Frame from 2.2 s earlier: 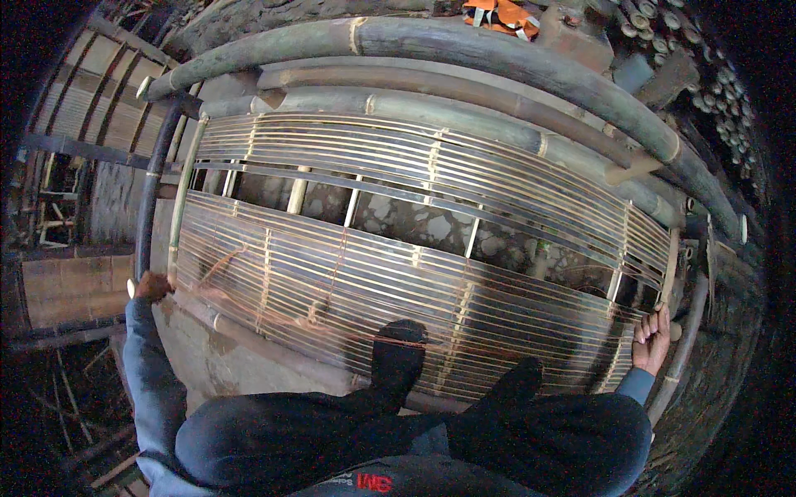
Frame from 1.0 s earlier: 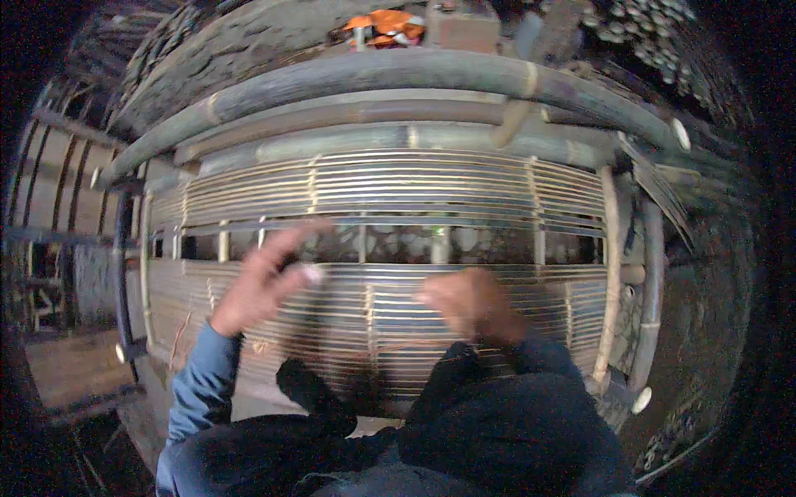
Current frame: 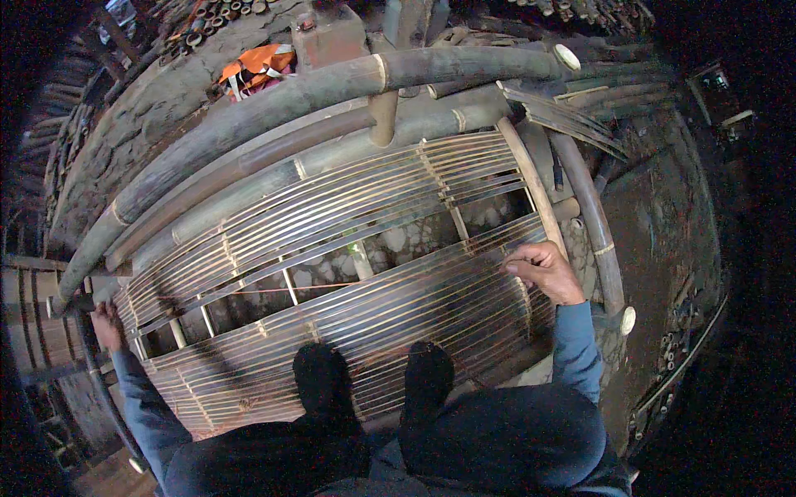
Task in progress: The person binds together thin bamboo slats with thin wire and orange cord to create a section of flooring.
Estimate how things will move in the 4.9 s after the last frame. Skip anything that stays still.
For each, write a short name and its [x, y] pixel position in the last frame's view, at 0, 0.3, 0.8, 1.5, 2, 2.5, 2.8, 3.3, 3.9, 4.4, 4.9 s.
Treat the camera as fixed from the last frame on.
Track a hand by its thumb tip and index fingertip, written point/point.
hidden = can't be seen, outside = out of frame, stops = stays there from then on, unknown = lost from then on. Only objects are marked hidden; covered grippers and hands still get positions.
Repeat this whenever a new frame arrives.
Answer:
thin orange binding cord: [317, 287] [373, 271] [342, 257] [347, 283] [360, 267] [353, 283] [366, 273] [386, 280] [386, 264] [369, 268] [363, 281]
left hand: [114, 296]/[112, 294] [213, 255]/[199, 221] [264, 254]/[259, 265] [334, 289]/[333, 264] [263, 258]/[260, 270] [258, 286]/[253, 282] [273, 264]/[275, 246] [379, 282]/[380, 291] [332, 255]/[342, 263] [325, 254]/[339, 257] [366, 284]/[379, 293]
right hand: [511, 270]/[506, 271] [395, 271]/[392, 267] [431, 265]/[429, 264] [356, 284]/[358, 285] [474, 267]/[475, 265] [457, 268]/[456, 268] [412, 275]/[413, 273] [400, 278]/[400, 277] [489, 251]/[483, 251] [432, 264]/[431, 253] [370, 277]/[363, 277]

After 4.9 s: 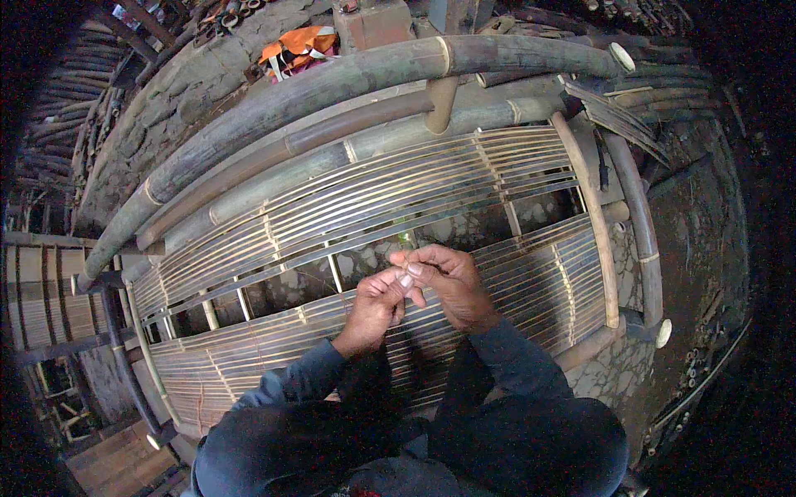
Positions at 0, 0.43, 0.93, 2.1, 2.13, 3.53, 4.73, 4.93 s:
thin orange binding cord: [405, 272] [392, 282] [399, 275] [466, 276] [475, 277] [528, 259] [557, 226] [556, 233]
left hand: [409, 276]/[422, 285] [383, 272]/[392, 267] [390, 276]/[395, 270] [467, 272]/[465, 270] [475, 274]/[473, 271] [525, 213]/[523, 213] [551, 226]/[553, 227] [551, 229]/[554, 231]
right hand: [414, 269]/[406, 268] [403, 289]/[396, 291] [410, 281]/[409, 266] [466, 282]/[466, 281] [473, 282]/[473, 281] [538, 295]/[533, 296] [565, 238]/[556, 249] [565, 240]/[557, 250]

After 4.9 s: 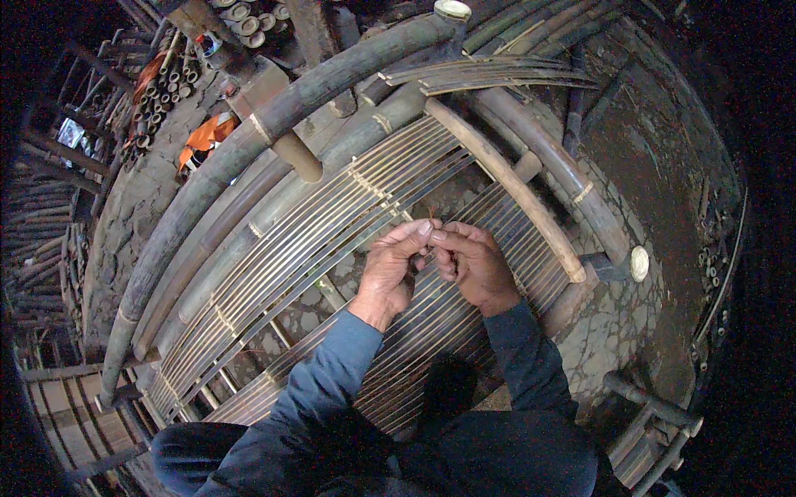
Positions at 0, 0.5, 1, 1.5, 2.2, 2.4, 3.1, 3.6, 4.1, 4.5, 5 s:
thin orange binding cord: [430, 227] [436, 237] [437, 245] [433, 247] [416, 247] [416, 246] [433, 230] [439, 229] [439, 228] [441, 236] [440, 236]
left hand: [424, 226]/[433, 225] [430, 235]/[435, 235] [435, 244]/[439, 247] [422, 247]/[433, 246] [414, 258]/[416, 253] [412, 251]/[412, 243] [425, 230]/[424, 223] [432, 226]/[433, 221] [433, 231]/[433, 222] [430, 234]/[429, 229] [433, 234]/[430, 233]
right hand: [440, 231]/[437, 244] [447, 235]/[442, 225] [450, 246]/[445, 240] [444, 256]/[442, 244] [432, 267]/[425, 261] [431, 260]/[426, 256] [441, 230]/[440, 228] [446, 230]/[443, 224] [448, 225]/[442, 224] [445, 236]/[443, 239] [451, 242]/[450, 230]

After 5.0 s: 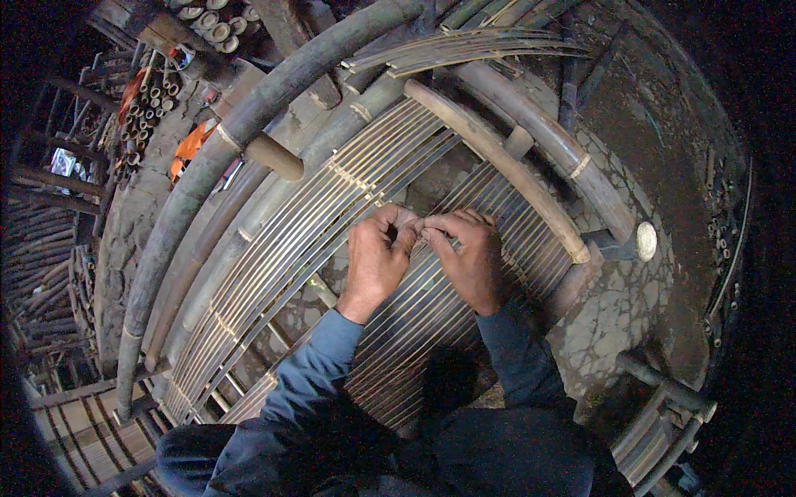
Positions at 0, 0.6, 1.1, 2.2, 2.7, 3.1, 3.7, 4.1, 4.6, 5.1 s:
thin orange binding cord: [422, 227] [428, 241] [424, 231] [433, 218] [435, 214] [432, 217] [439, 219] [422, 222] [416, 261] [404, 309]
left hand: [414, 226]/[412, 225] [419, 238]/[427, 237] [419, 235]/[424, 228] [420, 222]/[422, 215] [425, 222]/[426, 215] [422, 222]/[421, 213] [425, 218]/[425, 214] [414, 210]/[415, 217] [394, 236]/[401, 238] [406, 252]/[419, 251]
right hand: [434, 233]/[432, 220] [439, 259]/[436, 247] [436, 235]/[429, 228] [442, 218]/[439, 217] [439, 215]/[438, 213] [439, 217]/[435, 217] [446, 214]/[439, 214] [437, 231]/[421, 225] [438, 283]/[423, 287] [414, 348]/[403, 345]

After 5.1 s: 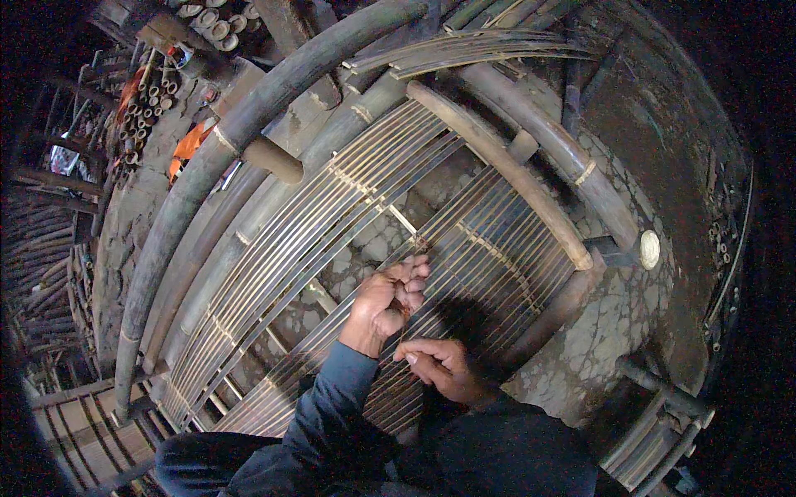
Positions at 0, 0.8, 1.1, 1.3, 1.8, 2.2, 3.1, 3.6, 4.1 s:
thin orange binding cord: [403, 317] [432, 318] [385, 310] [358, 280] [362, 263] [412, 251] [391, 242] [418, 249] [399, 237]
left hand: [405, 259]/[418, 258] [372, 299]/[375, 301] [304, 278]/[306, 278] [279, 259]/[276, 257] [278, 227]/[271, 231] [345, 239]/[346, 233] [321, 237]/[323, 237] [413, 254]/[409, 254] [340, 233]/[338, 240]
right hand: [413, 357]/[402, 354] [516, 298]/[498, 289] [524, 333]/[518, 326] [547, 315]/[547, 308] [598, 338]/[599, 316] [589, 313]/[606, 297] [663, 346]/[668, 336] [429, 266]/[428, 230] [615, 277]/[611, 279]

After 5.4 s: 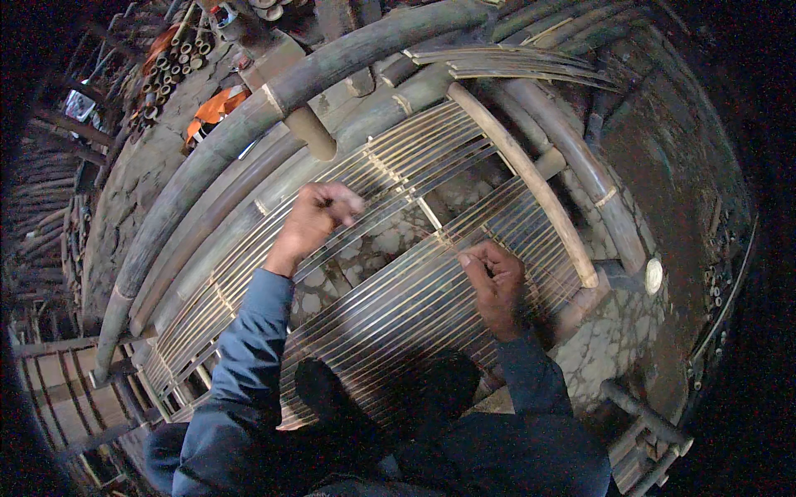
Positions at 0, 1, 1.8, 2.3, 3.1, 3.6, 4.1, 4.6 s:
thin orange binding cord: [445, 245] [363, 280] [375, 315] [330, 354] [353, 358] [294, 326] [294, 310] [289, 300]
left hand: [347, 209]/[357, 211] [274, 346]/[276, 324] [301, 331]/[304, 326] [297, 343]/[310, 339] [298, 316]/[306, 316] [295, 306]/[303, 307] [293, 329]/[297, 321] [273, 292]/[282, 290]
right hand: [468, 257]/[467, 265] [400, 286]/[403, 290] [398, 358]/[394, 357] [337, 367]/[333, 369] [364, 363]/[359, 363] [291, 334]/[294, 334] [288, 316]/[286, 315] [297, 302]/[295, 302]

